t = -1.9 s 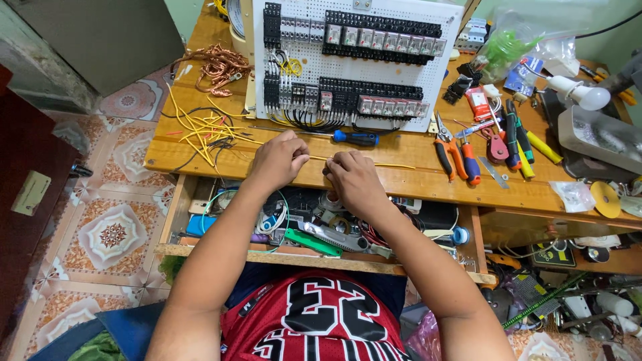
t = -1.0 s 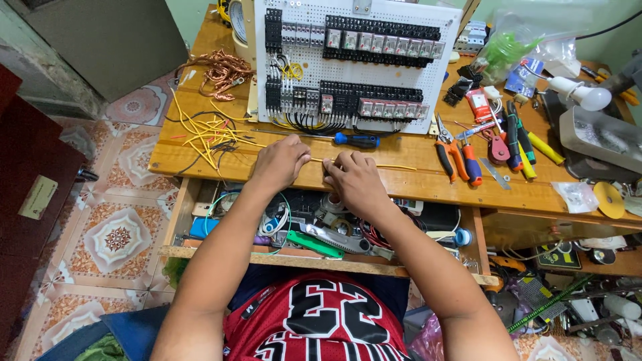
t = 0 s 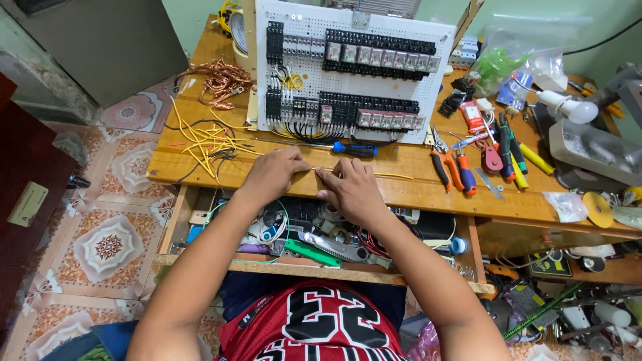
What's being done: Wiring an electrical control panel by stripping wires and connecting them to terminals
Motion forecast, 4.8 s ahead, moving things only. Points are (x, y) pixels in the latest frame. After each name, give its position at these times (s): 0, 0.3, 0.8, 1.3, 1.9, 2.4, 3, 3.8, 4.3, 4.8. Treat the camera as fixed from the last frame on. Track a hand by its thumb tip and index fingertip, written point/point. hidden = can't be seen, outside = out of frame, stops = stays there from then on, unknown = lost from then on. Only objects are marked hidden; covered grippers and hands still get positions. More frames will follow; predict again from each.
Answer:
silver utility knife: (334, 247) (334, 247) (326, 243) (327, 238) (341, 178) (335, 183) (334, 178) (325, 171) hidden hidden
right hand: (317, 194)/(321, 173) (318, 192)/(324, 172) (326, 259)/(322, 231) (325, 249)/(322, 235) (334, 178)/(329, 166) (331, 187)/(325, 178) (326, 180)/(321, 168) (316, 176)/(314, 172) stops

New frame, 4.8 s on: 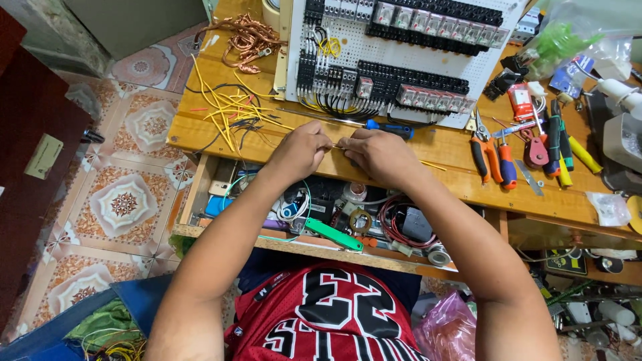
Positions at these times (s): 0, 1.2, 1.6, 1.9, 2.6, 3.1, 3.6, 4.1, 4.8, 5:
left hand: (321, 149)/(329, 150) (321, 150)/(327, 151) (320, 149)/(326, 151) (321, 149)/(327, 151) (320, 148)/(327, 150) (320, 149)/(327, 151) (335, 149)/(331, 145) (339, 144)/(330, 139) stops
right hand: (346, 154)/(343, 151) (349, 153)/(348, 151) (350, 154)/(347, 151) (352, 154)/(348, 150) (354, 154)/(347, 149) (356, 153)/(352, 150) (356, 154)/(352, 151) (357, 154)/(359, 154) (362, 155)/(357, 151) (362, 155)/(358, 151)

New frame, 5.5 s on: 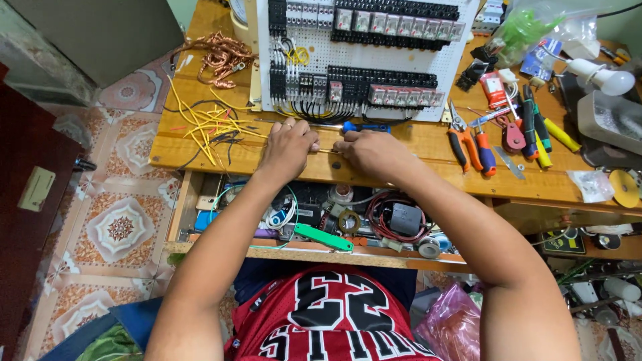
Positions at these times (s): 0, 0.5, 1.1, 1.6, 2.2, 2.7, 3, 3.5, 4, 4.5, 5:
left hand: (319, 145)/(312, 146) (319, 144)/(313, 146) (319, 145)/(313, 147) (318, 145)/(312, 147) (329, 154)/(324, 145) (330, 149)/(323, 148) (330, 146)/(324, 147) (329, 145)/(323, 147) (327, 145)/(322, 148) (323, 145)/(320, 147) (304, 139)/(300, 139)
right hand: (346, 156)/(344, 152) (346, 158)/(345, 154) (348, 156)/(344, 153) (352, 158)/(349, 153) (352, 155)/(347, 151) (353, 156)/(350, 153) (353, 157)/(351, 154) (352, 158)/(350, 155) (352, 158)/(349, 154) (353, 156)/(350, 154) (360, 158)/(355, 154)

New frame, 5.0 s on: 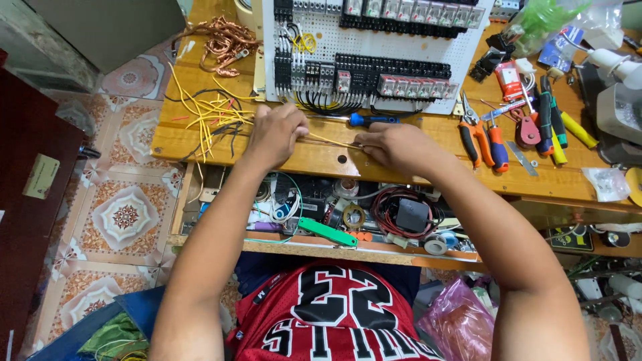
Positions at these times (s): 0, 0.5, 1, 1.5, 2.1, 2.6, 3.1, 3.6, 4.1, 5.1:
long yellow wire: (326, 140) (343, 144) (362, 141) (368, 150) (362, 152) (358, 144) (367, 150) (386, 171) (384, 169) (383, 176)
silver utility knife: hidden (353, 218) (366, 228) stops
blue and black screwdriver: (351, 119) (351, 119) (351, 119) (351, 119) (351, 119) (351, 119) (351, 119) (351, 119) (358, 128) (365, 128)
left hand: (308, 130)/(303, 130) (336, 139)/(328, 136) (368, 144)/(364, 137) (364, 147)/(356, 149) (363, 145)/(352, 142) (353, 136)/(355, 140) (366, 155)/(354, 152) (376, 161)/(363, 173) (374, 170)/(361, 182) (365, 127)/(365, 130)
right hand: (366, 150)/(361, 146) (341, 221)/(333, 208) (369, 139)/(359, 133) (376, 145)/(366, 143) (359, 153)/(359, 143) (363, 152)/(365, 141) (365, 145)/(367, 142) (379, 123)/(380, 130) (394, 116)/(393, 121) (381, 134)/(374, 129)

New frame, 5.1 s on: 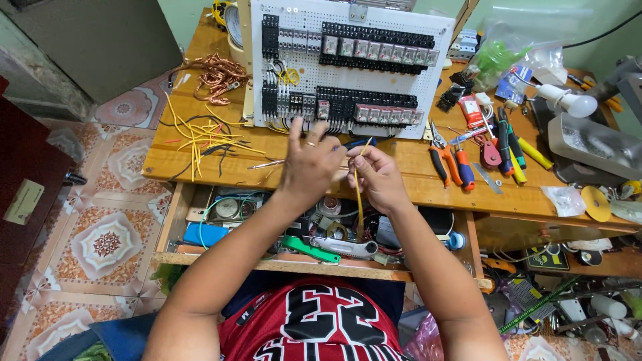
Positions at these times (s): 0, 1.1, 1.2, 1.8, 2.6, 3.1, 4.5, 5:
long yellow wire: (358, 196) (376, 207) (378, 207) (358, 162) (359, 156) (369, 162) (329, 163) (336, 167)
left hand: (341, 151)/(340, 154) (357, 161)/(349, 162) (356, 158)/(349, 160) (348, 164)/(351, 164) (359, 167)/(348, 171) (367, 177)/(359, 184) (318, 159)/(319, 155) (333, 163)/(323, 162)
right hand: (355, 158)/(349, 153) (359, 157)/(356, 148) (359, 160)/(359, 147) (362, 155)/(356, 163) (361, 156)/(357, 161) (375, 145)/(370, 151) (343, 167)/(343, 169) (350, 163)/(349, 168)

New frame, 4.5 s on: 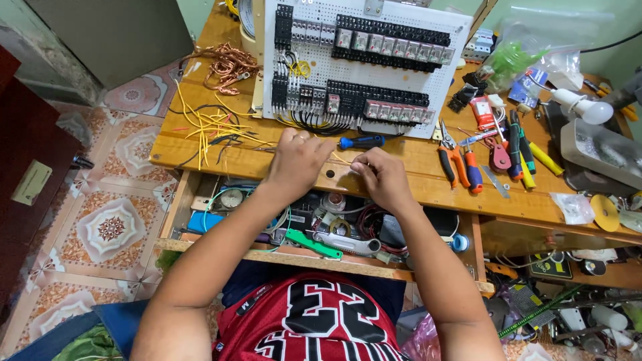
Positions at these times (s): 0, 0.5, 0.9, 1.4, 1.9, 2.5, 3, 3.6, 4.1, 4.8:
long yellow wire: (339, 158) (346, 163) (342, 164) (337, 164) (331, 162) (329, 162) (328, 163) (327, 161) (321, 160) (320, 159)
silver utility knife: (349, 244) (349, 244) (349, 244) (349, 244) (349, 244) (339, 242) (340, 239) (364, 175) (344, 167) (339, 162)
left hand: (328, 154)/(329, 150) (343, 159)/(333, 157) (328, 162)/(326, 162) (322, 161)/(322, 159) (317, 160)/(320, 157) (315, 159)/(322, 157) (318, 159)/(319, 159) (317, 159)/(318, 159) (314, 156)/(315, 159) (312, 159)/(315, 158)
right hand: (353, 163)/(353, 166) (360, 159)/(359, 165) (374, 167)/(372, 164) (384, 172)/(384, 169) (378, 171)/(374, 162) (341, 246)/(336, 230) (346, 252)/(332, 229) (357, 180)/(346, 158) (338, 172)/(329, 159) (334, 164)/(323, 156)

